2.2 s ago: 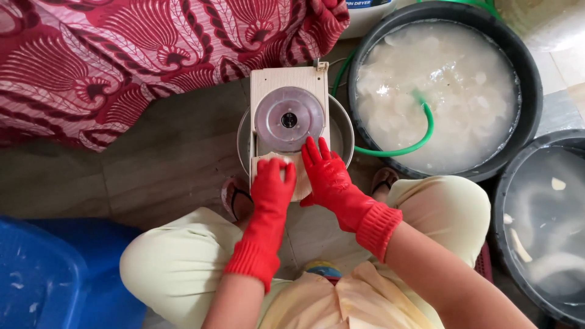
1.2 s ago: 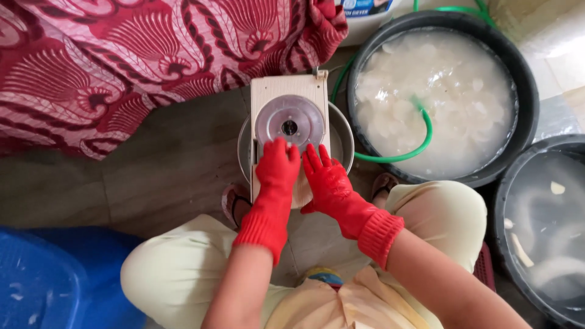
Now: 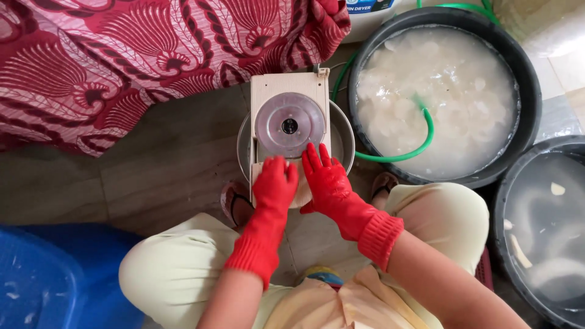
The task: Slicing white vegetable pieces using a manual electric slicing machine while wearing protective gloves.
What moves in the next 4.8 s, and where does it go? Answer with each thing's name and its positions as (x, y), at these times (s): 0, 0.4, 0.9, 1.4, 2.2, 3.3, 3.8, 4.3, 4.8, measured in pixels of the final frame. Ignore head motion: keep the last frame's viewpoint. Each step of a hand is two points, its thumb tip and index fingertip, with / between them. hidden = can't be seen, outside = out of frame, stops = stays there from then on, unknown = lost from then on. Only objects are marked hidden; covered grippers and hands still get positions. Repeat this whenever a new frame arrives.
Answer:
small white vegetable stub: (284, 163) (287, 130) (290, 143) (292, 158) (292, 159) (290, 154) (291, 150) (292, 143) (294, 141)
left hand: (291, 165)/(286, 173) (294, 129)/(287, 133) (294, 151)/(288, 135) (290, 166)/(286, 148) (291, 165)/(287, 147) (291, 161)/(288, 145) (290, 155)/(288, 137) (290, 147)/(288, 130) (292, 144)/(290, 127)
right hand: (304, 212)/(303, 157) (303, 212)/(304, 156) (311, 209)/(302, 157) (304, 214)/(304, 158) (304, 214)/(304, 157) (304, 213)/(304, 158) (310, 209)/(303, 158) (322, 197)/(301, 159) (319, 197)/(300, 158)

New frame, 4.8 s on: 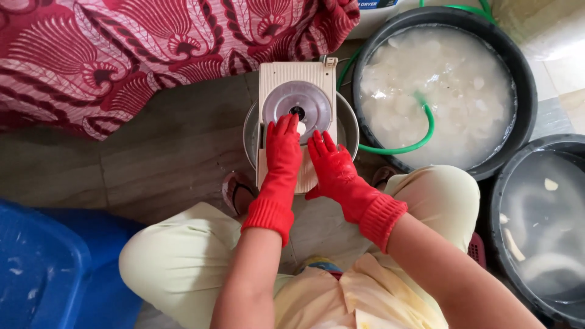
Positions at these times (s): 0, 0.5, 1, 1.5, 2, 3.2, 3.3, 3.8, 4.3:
small white vegetable stub: (300, 129) (300, 125) (300, 122) (299, 128) (299, 131) (301, 125) (301, 142) (303, 136) (301, 130)
left hand: (298, 132)/(297, 114) (299, 129)/(298, 110) (299, 127)/(297, 108) (297, 130)/(296, 112) (299, 133)/(298, 115) (298, 131)/(298, 112) (298, 149)/(300, 132) (299, 142)/(300, 124) (298, 135)/(300, 117)
right hand: (325, 183)/(307, 144) (318, 190)/(309, 142) (313, 198)/(311, 143) (317, 191)/(309, 143) (311, 195)/(310, 143) (317, 193)/(309, 142) (317, 192)/(308, 144) (314, 195)/(310, 143) (311, 195)/(311, 142)

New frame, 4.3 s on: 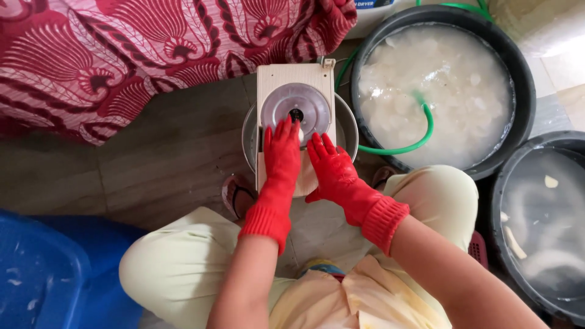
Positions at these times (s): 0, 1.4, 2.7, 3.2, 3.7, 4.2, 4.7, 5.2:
left hand: (296, 139)/(297, 121) (298, 108)/(283, 94) (302, 125)/(294, 104) (304, 136)/(298, 113) (302, 145)/(295, 123) (301, 149)/(293, 126) (302, 143)/(294, 121) (300, 128)/(290, 106)
right hand: (310, 200)/(309, 146) (310, 199)/(307, 146) (312, 195)/(308, 145) (320, 193)/(307, 147) (318, 196)/(308, 146) (308, 201)/(309, 146) stops

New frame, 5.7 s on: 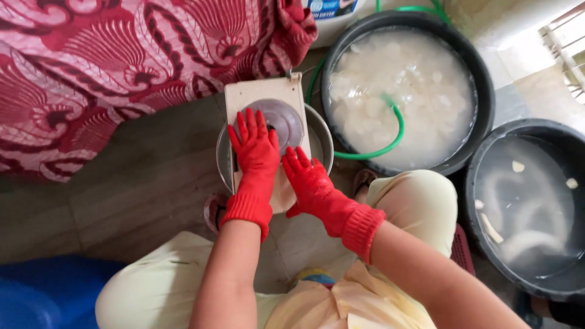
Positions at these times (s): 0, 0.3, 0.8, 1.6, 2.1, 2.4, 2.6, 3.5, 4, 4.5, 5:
small white vegetable stub: hidden hidden hidden (356, 173) (507, 199) (476, 198) (464, 186) hidden hidden hidden hidden
long curved peeled white vegetable: (491, 185) (491, 185) (491, 185) (491, 185) (491, 185) (491, 185) (491, 185) (491, 185) (483, 186) (520, 149) (419, 132)
left hand: (274, 131)/(259, 112) (274, 137)/(269, 122) (291, 208)/(282, 179) (349, 195)/(341, 169) (280, 172)/(266, 158) (280, 175)/(263, 162) (275, 176)/(259, 166) (259, 187)/(246, 173) (267, 188)/(249, 176) (258, 198)/(239, 183) (263, 190)/(231, 175)
right hand: (291, 216)/(284, 160) (292, 215)/(285, 159) (289, 221)/(290, 178) (357, 153)/(343, 150) (520, 187)/(518, 181) (485, 203)/(473, 194) (472, 185)/(481, 188) (484, 205)/(505, 212) (463, 200)/(470, 206) (523, 163)/(509, 163) (472, 138)/(437, 119)

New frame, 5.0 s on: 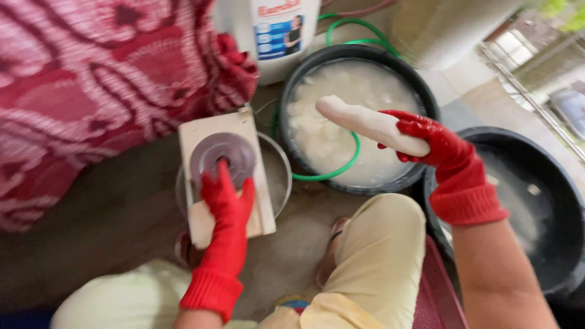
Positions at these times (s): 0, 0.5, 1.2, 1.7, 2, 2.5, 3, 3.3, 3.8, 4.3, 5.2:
long curved peeled white vegetable: (367, 122) (274, 131) (254, 163) (266, 206) (277, 203) (260, 176) (262, 178) (262, 205) (265, 202) (266, 199) (262, 206)
left hand: (251, 179)/(224, 161) (260, 163)/(252, 153) (222, 188)/(246, 181) (273, 229)/(251, 205) (285, 232)/(267, 203) (270, 198)/(248, 180) (272, 200)/(250, 180) (272, 228)/(250, 205) (275, 226)/(254, 202) (277, 223)/(255, 199) (270, 228)/(250, 204)
right hand: (401, 121)/(379, 112) (318, 98)/(299, 107) (296, 129)/(292, 123) (285, 170)/(297, 151) (284, 163)/(301, 152) (274, 157)/(294, 146) (273, 155)/(293, 145) (274, 155)/(295, 146) (270, 153)/(293, 146) (269, 153)/(291, 146) (274, 153)/(295, 145)

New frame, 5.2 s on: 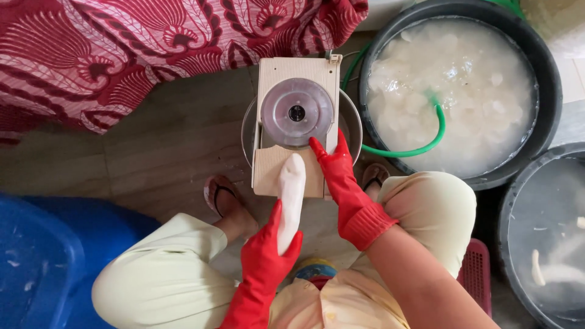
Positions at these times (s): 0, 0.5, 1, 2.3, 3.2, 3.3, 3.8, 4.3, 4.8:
long curved peeled white vegetable: (291, 199) (291, 202) (290, 196) (296, 151) (292, 183) (294, 159) (295, 165) (293, 167) (291, 173)
left hand: (298, 229)/(278, 199) (297, 229)/(276, 200) (299, 226)/(279, 197) (307, 181)/(286, 152) (301, 212)/(282, 182) (305, 188)/(284, 160) (304, 193)/(283, 165) (303, 193)/(282, 165) (300, 199)/(280, 171)

